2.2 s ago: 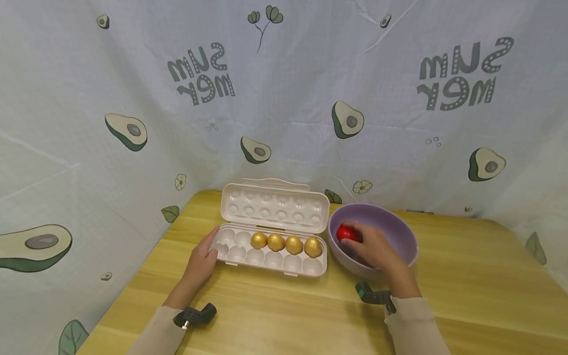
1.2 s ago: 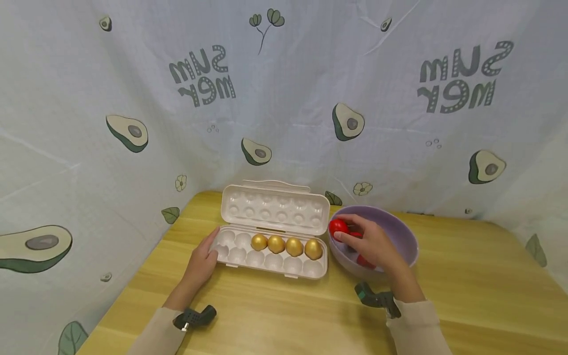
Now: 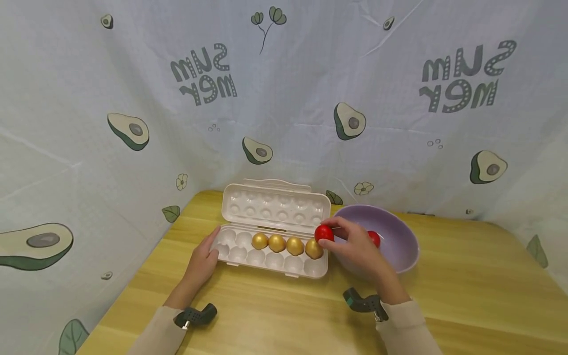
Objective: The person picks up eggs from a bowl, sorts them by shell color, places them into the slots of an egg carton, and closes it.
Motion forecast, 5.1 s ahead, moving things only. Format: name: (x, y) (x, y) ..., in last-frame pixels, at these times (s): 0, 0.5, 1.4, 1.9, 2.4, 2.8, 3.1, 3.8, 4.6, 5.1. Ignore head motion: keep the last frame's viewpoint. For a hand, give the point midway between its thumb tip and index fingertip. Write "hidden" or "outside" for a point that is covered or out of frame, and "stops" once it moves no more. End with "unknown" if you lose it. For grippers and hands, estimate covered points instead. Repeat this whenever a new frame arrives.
red egg: (324, 235) (320, 242) (314, 250) (314, 251) (315, 255) (313, 265) stops
right hand: (331, 235) (326, 245) (321, 253) (322, 256) (321, 260) (322, 261) (322, 262) (338, 234) (359, 248) (356, 245)

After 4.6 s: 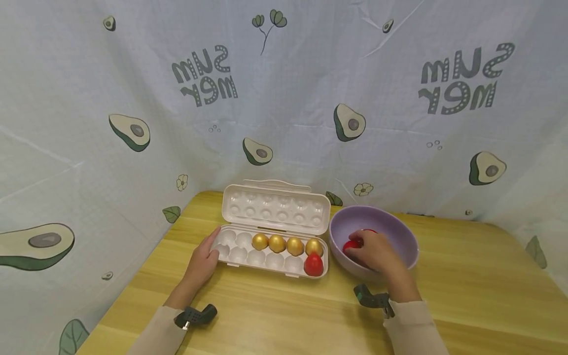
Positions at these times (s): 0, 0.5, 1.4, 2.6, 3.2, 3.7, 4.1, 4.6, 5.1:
red egg: (351, 248) (349, 245) (352, 249) (342, 236) (341, 232) (333, 229) (324, 233) (313, 237) (309, 240)
right hand: (359, 248) (356, 245) (361, 252) (349, 242) (349, 232) (342, 231) (331, 233) (320, 238) (315, 240)

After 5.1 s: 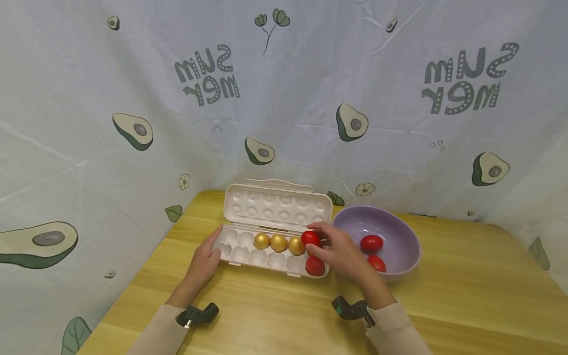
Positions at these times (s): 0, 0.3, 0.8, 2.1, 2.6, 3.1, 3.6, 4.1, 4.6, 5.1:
red egg: (311, 240) (305, 245) (298, 252) (297, 257) (296, 257) (295, 261) stops
right hand: (317, 240) (312, 247) (305, 255) (304, 262) (304, 261) (306, 261) (307, 260) (326, 242) (363, 232) (374, 235)

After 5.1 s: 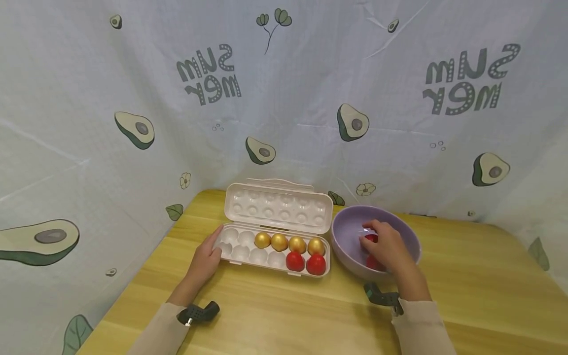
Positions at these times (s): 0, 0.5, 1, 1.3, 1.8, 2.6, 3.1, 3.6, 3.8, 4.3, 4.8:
red egg: (371, 241) (368, 242) (361, 242) (361, 243) (359, 245) (357, 239) (349, 227) (340, 224) (336, 226) (326, 228) (314, 233)
right hand: (374, 235) (374, 239) (371, 243) (371, 245) (368, 247) (364, 242) (357, 229) (349, 225) (345, 226) (333, 229) (323, 234)

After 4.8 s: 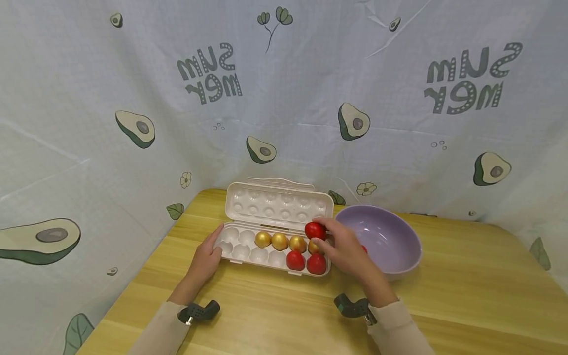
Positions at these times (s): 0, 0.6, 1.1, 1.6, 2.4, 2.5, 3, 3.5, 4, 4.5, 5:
red egg: (315, 232) (300, 236) (285, 244) (282, 249) (278, 258) stops
right hand: (324, 234) (307, 237) (293, 246) (289, 251) (289, 258) (291, 258) (291, 259) (294, 255) (310, 242) (338, 230) (352, 233)

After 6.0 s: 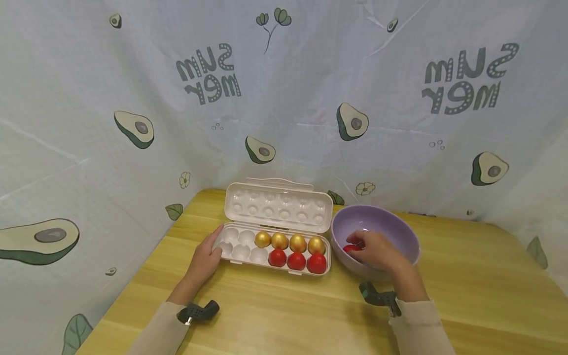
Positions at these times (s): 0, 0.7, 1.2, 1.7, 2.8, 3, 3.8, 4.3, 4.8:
red egg: (352, 249) (353, 250) (351, 248) (349, 232) (321, 219) (314, 221) (283, 237) (271, 239) (265, 241)
right hand: (359, 251) (362, 254) (360, 250) (357, 233) (331, 219) (324, 223) (293, 238) (278, 239) (272, 242)

